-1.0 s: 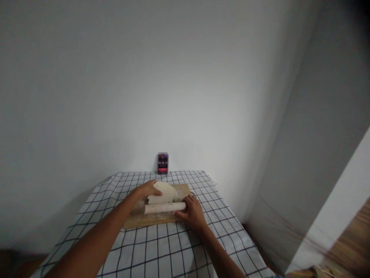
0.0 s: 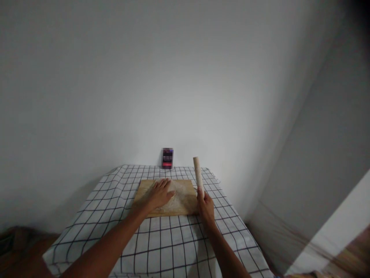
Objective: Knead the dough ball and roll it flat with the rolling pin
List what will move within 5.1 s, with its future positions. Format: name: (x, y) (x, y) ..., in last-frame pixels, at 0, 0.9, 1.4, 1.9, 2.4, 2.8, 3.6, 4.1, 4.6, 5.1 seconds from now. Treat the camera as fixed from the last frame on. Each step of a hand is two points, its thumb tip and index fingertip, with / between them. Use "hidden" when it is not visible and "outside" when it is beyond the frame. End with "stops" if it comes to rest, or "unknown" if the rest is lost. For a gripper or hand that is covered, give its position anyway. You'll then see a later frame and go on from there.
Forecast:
wooden rolling pin: (199, 181) (188, 184) (165, 194) (167, 194) (167, 194) (166, 195) (167, 198) (168, 191) stops
left hand: (174, 193)/(172, 182) (153, 173)/(158, 174) (156, 187)/(159, 182) unknown
right hand: (199, 189)/(199, 201) (191, 192)/(193, 203) (171, 187)/(181, 197) (177, 182)/(176, 184) (177, 184)/(175, 183) (178, 186)/(176, 185) (179, 190)/(177, 190) (176, 178)/(177, 182) stops

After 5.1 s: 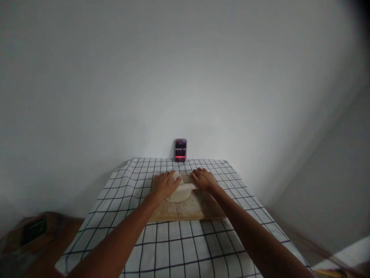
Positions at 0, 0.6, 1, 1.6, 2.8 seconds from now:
wooden rolling pin: (184, 187) (182, 181) (184, 185) (187, 189) (180, 179)
left hand: (179, 178)/(175, 172) (176, 168)/(171, 173) (176, 174)/(173, 174) (178, 182)/(176, 175) (174, 166)/(172, 170)
right hand: (192, 173)/(193, 177) (188, 166)/(191, 172) (192, 171)/(192, 175) (195, 178)/(196, 182) (191, 166)/(192, 170)

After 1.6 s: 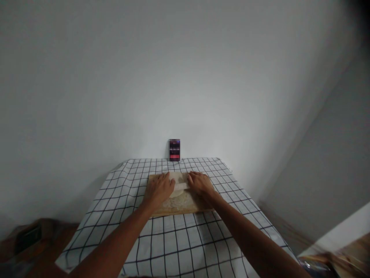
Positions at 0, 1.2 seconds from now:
wooden rolling pin: (180, 186) (175, 178)
left hand: (172, 180)/(170, 174) (168, 166)/(167, 169)
right hand: (188, 176)/(189, 179) (184, 165)/(187, 169)

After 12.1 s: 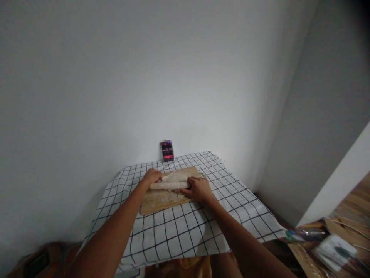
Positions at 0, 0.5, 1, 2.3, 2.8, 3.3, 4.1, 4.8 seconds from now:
wooden rolling pin: (172, 185) (181, 170) (184, 167) (180, 183) (177, 190) (177, 185) (178, 192) (179, 195)
right hand: (180, 189)/(189, 186) (186, 177)/(193, 182) (187, 175)/(194, 181) (186, 171)/(189, 175) (184, 185)/(185, 184) (185, 175)/(187, 177) (189, 184)/(189, 181) (190, 189)/(188, 186)

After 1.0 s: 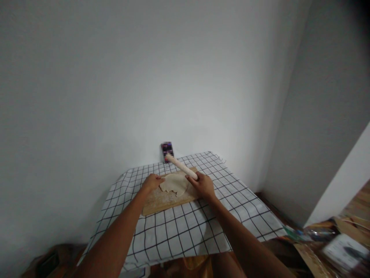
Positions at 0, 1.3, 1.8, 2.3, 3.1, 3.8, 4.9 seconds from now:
wooden rolling pin: (184, 168) (181, 184) (178, 191) (178, 186) (179, 193) (180, 196) (179, 191)
left hand: (166, 180)/(162, 183) (172, 172)/(174, 170) (169, 184)/(172, 175) unknown
right hand: (188, 176)/(195, 182) (187, 172)/(190, 176) (184, 186)/(186, 185) (185, 176)/(188, 178) (189, 185)/(190, 182) (190, 189)/(189, 187) (183, 176)/(183, 174)

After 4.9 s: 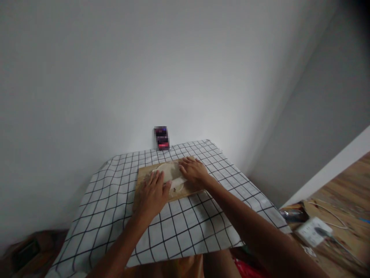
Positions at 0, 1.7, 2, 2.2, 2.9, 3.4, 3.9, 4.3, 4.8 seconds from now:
wooden rolling pin: (174, 183) (169, 176) (169, 176) (170, 180) (170, 178) (162, 174) (166, 176) (169, 183) (169, 184)
right hand: (179, 167)/(178, 164) (164, 157)/(166, 163) (167, 157)/(168, 161) (172, 160)/(172, 162) (168, 155)/(172, 161) (161, 151)/(164, 156) (173, 157)/(175, 159) (181, 170)/(181, 172) (179, 167)/(178, 168)

